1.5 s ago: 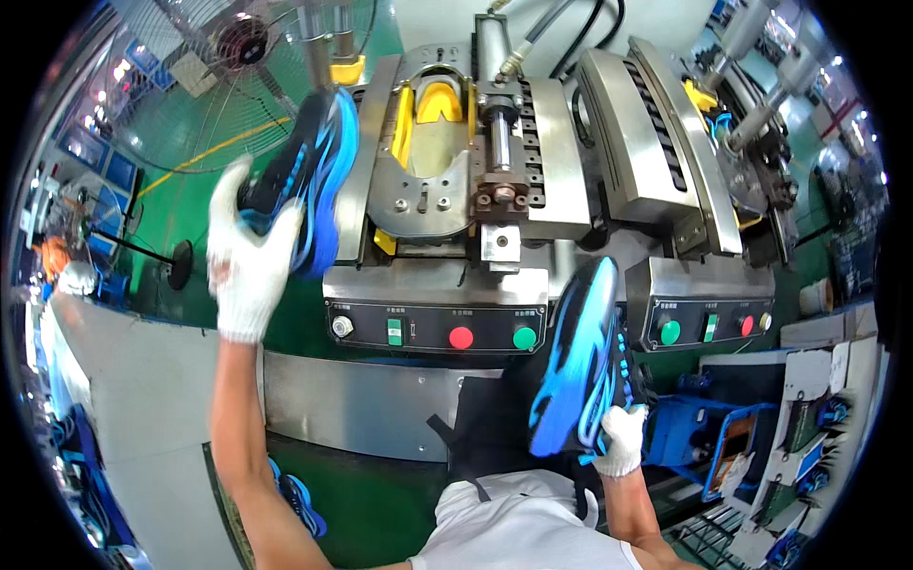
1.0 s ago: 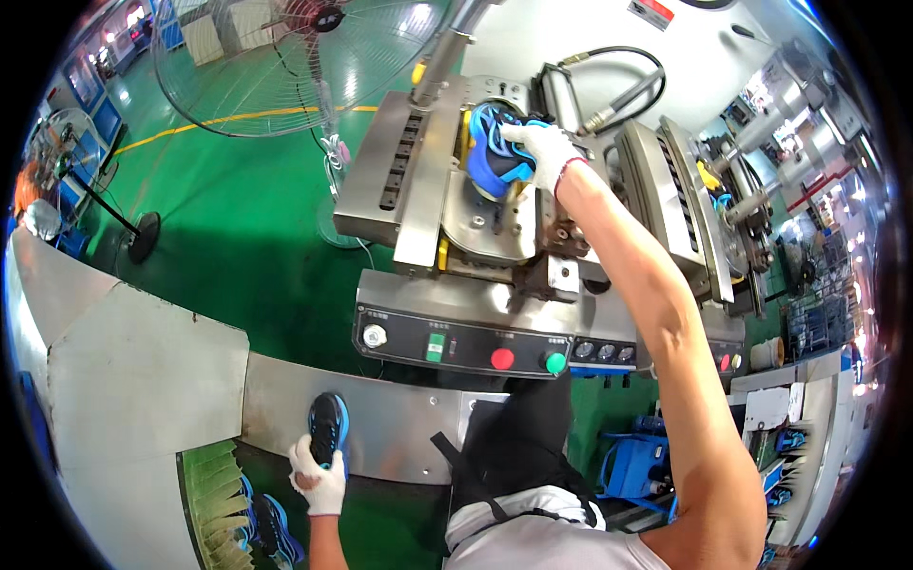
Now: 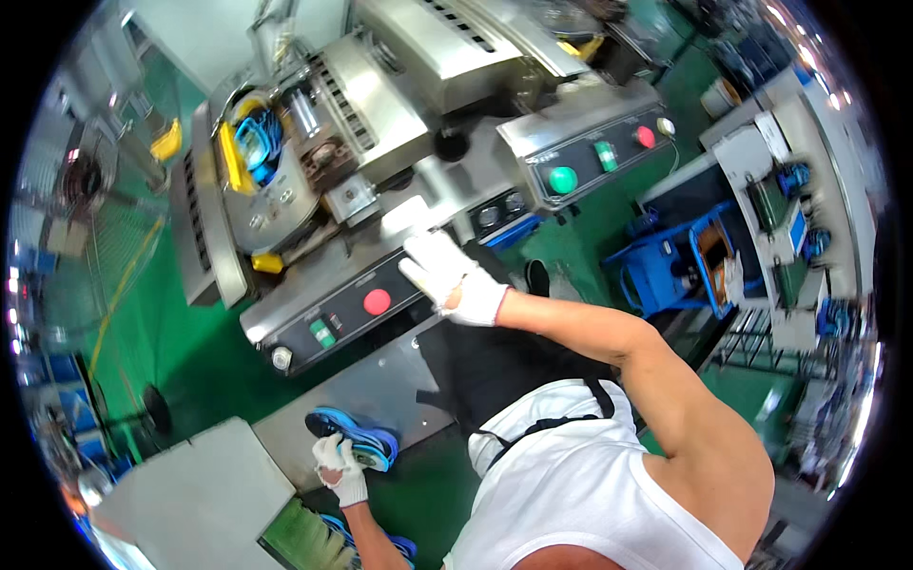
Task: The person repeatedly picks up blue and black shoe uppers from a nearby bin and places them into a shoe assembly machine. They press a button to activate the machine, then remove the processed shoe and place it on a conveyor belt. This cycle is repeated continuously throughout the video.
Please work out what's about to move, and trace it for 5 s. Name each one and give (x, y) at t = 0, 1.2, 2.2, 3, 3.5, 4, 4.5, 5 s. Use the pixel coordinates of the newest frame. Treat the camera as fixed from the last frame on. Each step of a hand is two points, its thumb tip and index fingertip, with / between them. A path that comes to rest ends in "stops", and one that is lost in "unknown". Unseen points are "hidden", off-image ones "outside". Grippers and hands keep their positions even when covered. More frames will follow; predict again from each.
blue and black sneaker: (354, 439) (778, 184) hidden (791, 178) stops
blue and black sneaker: outside outside outside outside outside (472, 41) (530, 13) (509, 290)
blue and black sneaker: hidden hidden outside (421, 503) (625, 306) (627, 285) (637, 227) (523, 9)
left hand: (347, 444)/(338, 439) (576, 352)/(580, 317) outside (412, 513)/(405, 513) (623, 268)/(634, 214) (478, 22)/(458, 9) outside (493, 343)/(504, 312)
right hand: (430, 295)/(406, 258) (758, 191)/(776, 191) (529, 249)/(522, 217) (478, 447)/(443, 414) (610, 314)/(601, 287) (643, 315)/(631, 327) (640, 269)/(647, 275) (528, 2)/(540, 7)

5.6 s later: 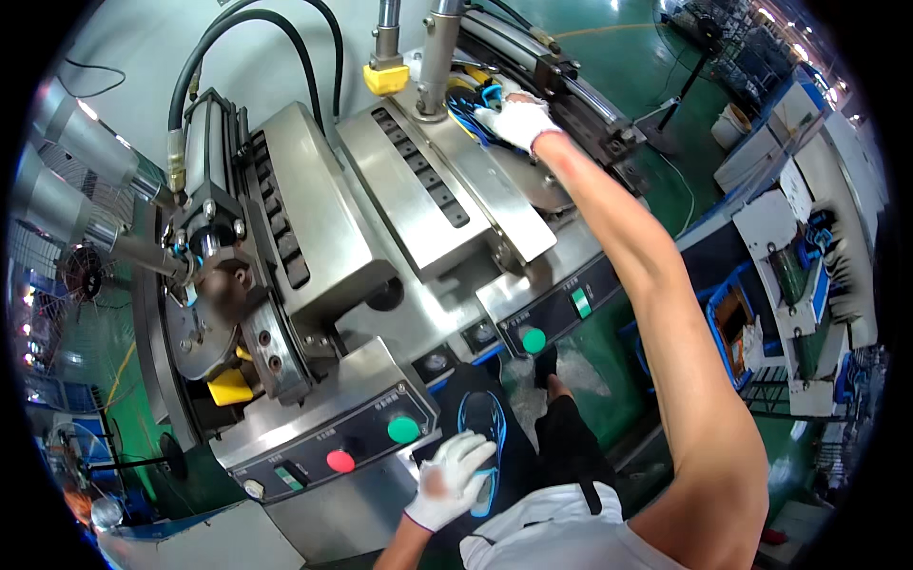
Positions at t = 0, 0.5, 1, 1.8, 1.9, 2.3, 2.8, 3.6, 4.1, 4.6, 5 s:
blue and black sneaker: hidden hidden hidden hidden hidden hidden hidden (229, 289) (233, 281) (257, 517) (341, 535)
blue and black sneaker: (481, 446) (502, 451) (735, 429) hidden hidden hidden hidden hidden hidden hidden hidden
blue and black sneaker: (485, 111) (499, 87) stops
blue and black sneaker: outside outside outside outside outside outside outside (547, 431) (549, 430) (383, 373) (234, 266)
left hand: (485, 476)/(489, 448) (488, 434)/(484, 425) (724, 455)/(750, 428) (529, 472)/(524, 453) (477, 489)/(467, 474) outside outside (231, 339)/(211, 315) (227, 256)/(194, 248) (274, 535)/(237, 526) (366, 546)/(338, 545)
right hand: (476, 118)/(499, 96) (492, 363)/(510, 300) (682, 456)/(723, 422) unknown

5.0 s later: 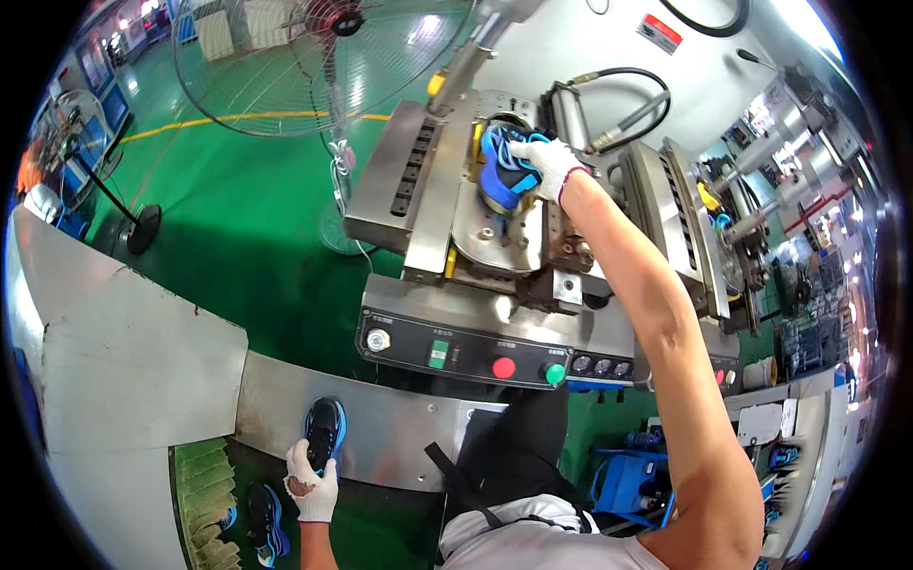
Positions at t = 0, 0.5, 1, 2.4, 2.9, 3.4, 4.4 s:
blue and black sneaker: (324, 435) (325, 432) (361, 445) (768, 479) hidden hidden (780, 459)
blue and black sneaker: (509, 164) (515, 175) (524, 176) hidden hidden hidden hidden
blue and black sneaker: outside outside outside outside outside outside (473, 490)
left hand: (331, 462)/(305, 442) (330, 460)/(307, 442) (342, 445)/(332, 430) (561, 490)/(569, 466) outside outside (439, 497)/(439, 490)
right hand: (514, 152)/(519, 146) (499, 162)/(517, 159) (520, 395)/(535, 355) (747, 471)/(764, 457) (623, 446)/(639, 434) (617, 420)/(629, 394) (472, 514)/(475, 474)

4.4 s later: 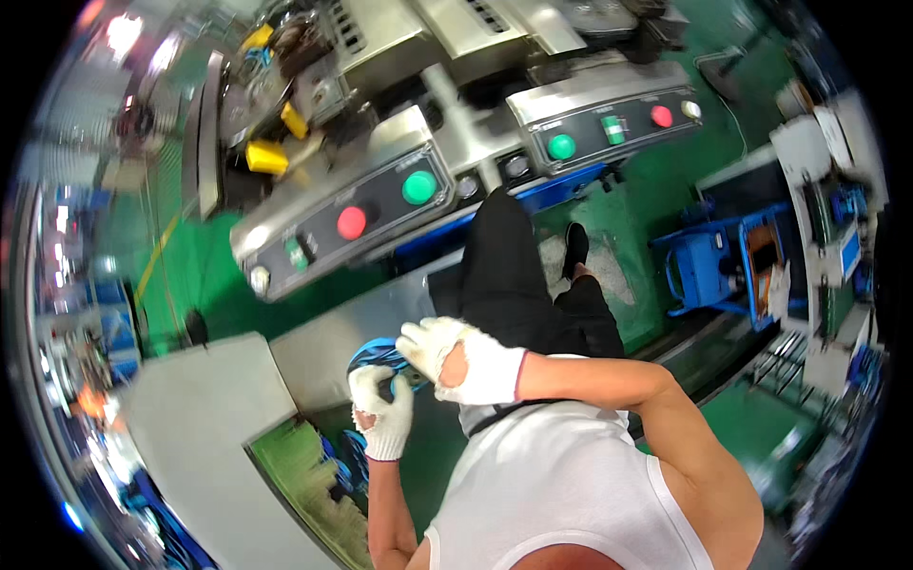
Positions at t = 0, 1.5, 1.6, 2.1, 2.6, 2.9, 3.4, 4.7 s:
blue and black sneaker: hidden (578, 12) (602, 97) (493, 217) (497, 231) (511, 258) (614, 260) hidden
blue and black sneaker: (382, 366) (679, 159) (670, 63) outside outside outside stops
left hand: (397, 380)/(388, 374) outside (552, 201)/(572, 166) (489, 307)/(509, 281) (485, 304)/(510, 276) (504, 294)/(523, 273) (607, 264)/(625, 237) (443, 328)/(431, 316)
right hand: (429, 386)/(408, 346) (685, 195)/(689, 187) (684, 95)/(683, 94) outside outside (510, 161)/(523, 105) (604, 335)/(650, 267) (820, 302)/(826, 305)

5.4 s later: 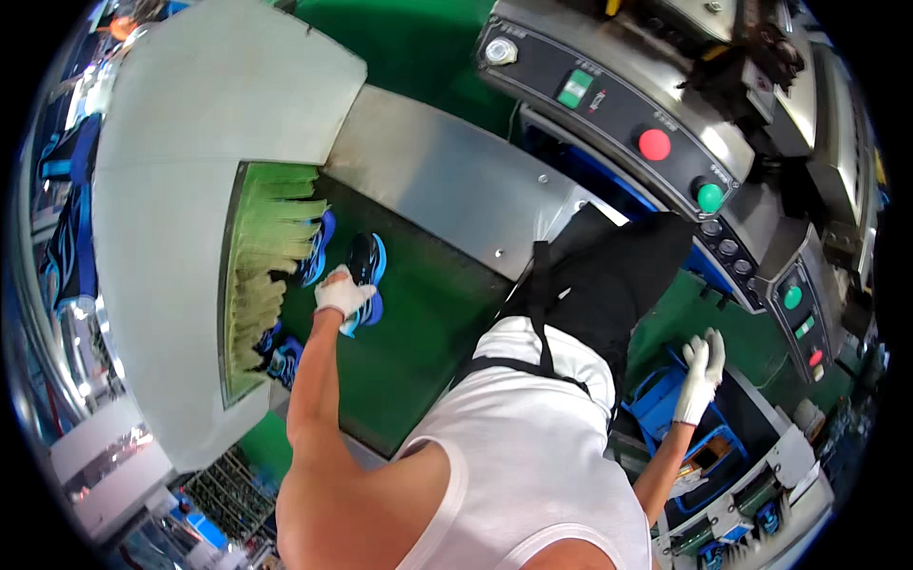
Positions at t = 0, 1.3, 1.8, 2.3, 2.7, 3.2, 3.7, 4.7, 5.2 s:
blue and black sneaker: hidden outside outside (413, 139) (423, 135) (548, 195) (752, 460) hidden hidden
blue and black sneaker: (362, 281) (721, 330) (777, 139) outside outside outside outside hidden hidden
left hand: (374, 288)/(349, 277) outside (419, 78)/(395, 29) (426, 202)/(402, 172) (430, 191)/(404, 171) (453, 174)/(449, 160) (708, 403)/(734, 400) (599, 297)/(605, 274) (312, 344)/(301, 349)
right hand: (705, 343)/(713, 333) (711, 383)/(719, 345) (775, 185)/(775, 185) outside outside (635, 209)/(673, 166) (652, 387)/(710, 396) (755, 472)/(748, 470) (699, 313)/(715, 301)

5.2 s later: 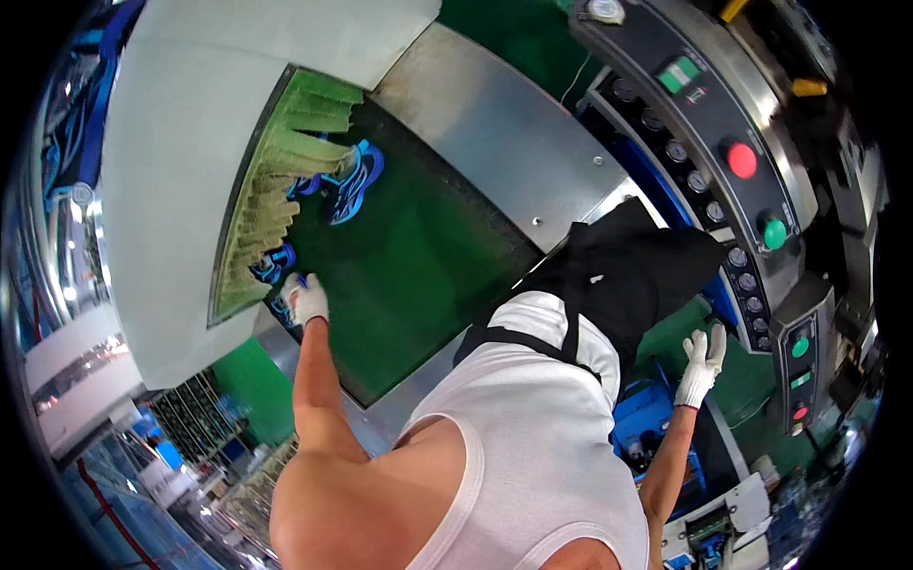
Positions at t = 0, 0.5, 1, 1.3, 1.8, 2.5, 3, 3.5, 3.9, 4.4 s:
blue and black sneaker: hidden hidden hidden hidden hidden (859, 255) hidden (728, 301) (736, 306) (708, 355)
blue and black sneaker: (287, 305) (297, 299) (342, 266) (479, 207) (699, 358) (689, 398) (788, 414) (864, 271) (878, 279) (876, 316)
left hand: (313, 272)/(300, 276) (279, 290)/(274, 297) (325, 272)/(321, 270) (448, 207)/(444, 196) (751, 379)/(789, 382) unknown
right hand: (706, 335)/(721, 328) (727, 336)/(744, 323) (696, 335)/(715, 316) (608, 292)/(635, 247) (678, 364)/(686, 354) (671, 420)/(656, 420) (765, 424)/(764, 425) (863, 263)/(865, 275) (870, 273)/(874, 289) (741, 313)/(777, 321)

